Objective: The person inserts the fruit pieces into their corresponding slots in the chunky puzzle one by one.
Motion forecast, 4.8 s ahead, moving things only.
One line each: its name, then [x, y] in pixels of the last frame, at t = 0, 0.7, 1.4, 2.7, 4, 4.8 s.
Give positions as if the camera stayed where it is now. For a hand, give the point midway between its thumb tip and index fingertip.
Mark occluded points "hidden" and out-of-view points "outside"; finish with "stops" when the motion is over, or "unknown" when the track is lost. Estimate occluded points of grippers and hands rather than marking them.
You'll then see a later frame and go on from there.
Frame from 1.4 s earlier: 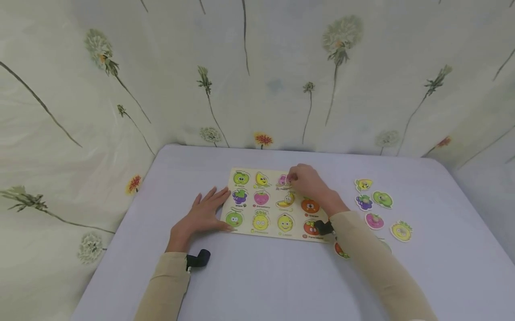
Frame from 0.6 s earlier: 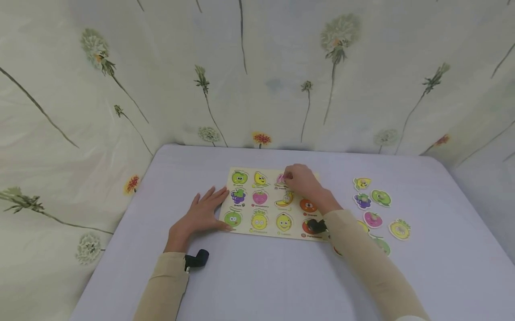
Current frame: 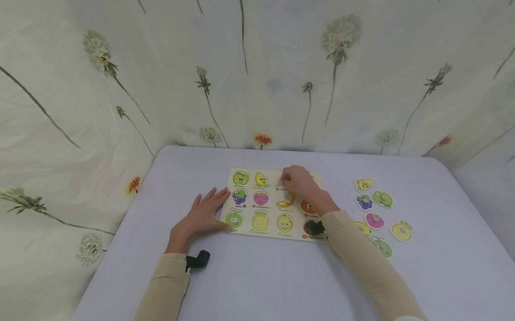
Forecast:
right hand: [290, 181] [291, 181] [311, 176] [354, 174] [369, 182] [366, 181]

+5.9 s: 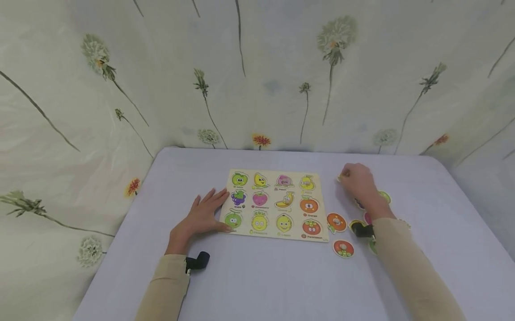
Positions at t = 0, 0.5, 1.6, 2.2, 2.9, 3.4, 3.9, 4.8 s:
yellow mango puzzle piece: [341, 179] [331, 178] [308, 178] [296, 177] [282, 177] [278, 178] [268, 179] [261, 179]
right hand: [350, 176] [339, 177] [314, 177] [303, 177] [290, 177] [285, 179] [277, 178] [270, 179]

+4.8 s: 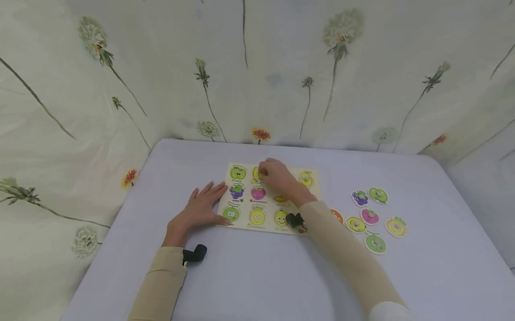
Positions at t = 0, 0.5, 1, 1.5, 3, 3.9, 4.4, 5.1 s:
right hand: [269, 174] [268, 174] [266, 174] [266, 173] [281, 176] [301, 177] [316, 177] [342, 181]

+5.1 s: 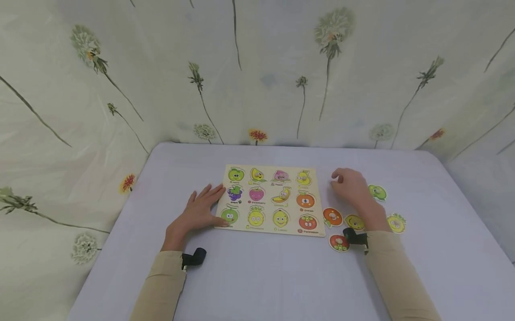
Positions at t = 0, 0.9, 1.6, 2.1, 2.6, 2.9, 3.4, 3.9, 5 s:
green apple puzzle piece: [377, 193] hidden [376, 191] [375, 191] [372, 187] [363, 187] [349, 184] [336, 179] [310, 175]
right hand: [339, 179] [367, 183] [381, 190] [382, 191] [378, 188] [370, 187] [356, 184] [345, 180] [320, 176]

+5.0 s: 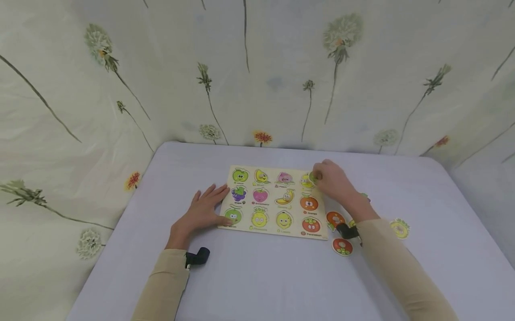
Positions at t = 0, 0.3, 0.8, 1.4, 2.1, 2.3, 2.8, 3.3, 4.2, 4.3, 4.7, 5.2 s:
green apple puzzle piece: [315, 177] [306, 177] [294, 176] [274, 175] [259, 176] [256, 175] [247, 175] [239, 175] stops
right hand: [324, 179] [317, 180] [305, 178] [287, 177] [272, 176] [268, 174] [259, 176] [254, 175] stops

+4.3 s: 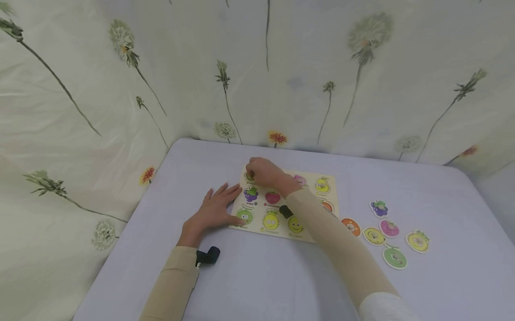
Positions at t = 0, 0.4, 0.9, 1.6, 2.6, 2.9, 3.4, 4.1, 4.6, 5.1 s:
right hand: [262, 176] [263, 177] [265, 176] [277, 175] [300, 187] [307, 189] [323, 189] [349, 191] [369, 195] [381, 202]

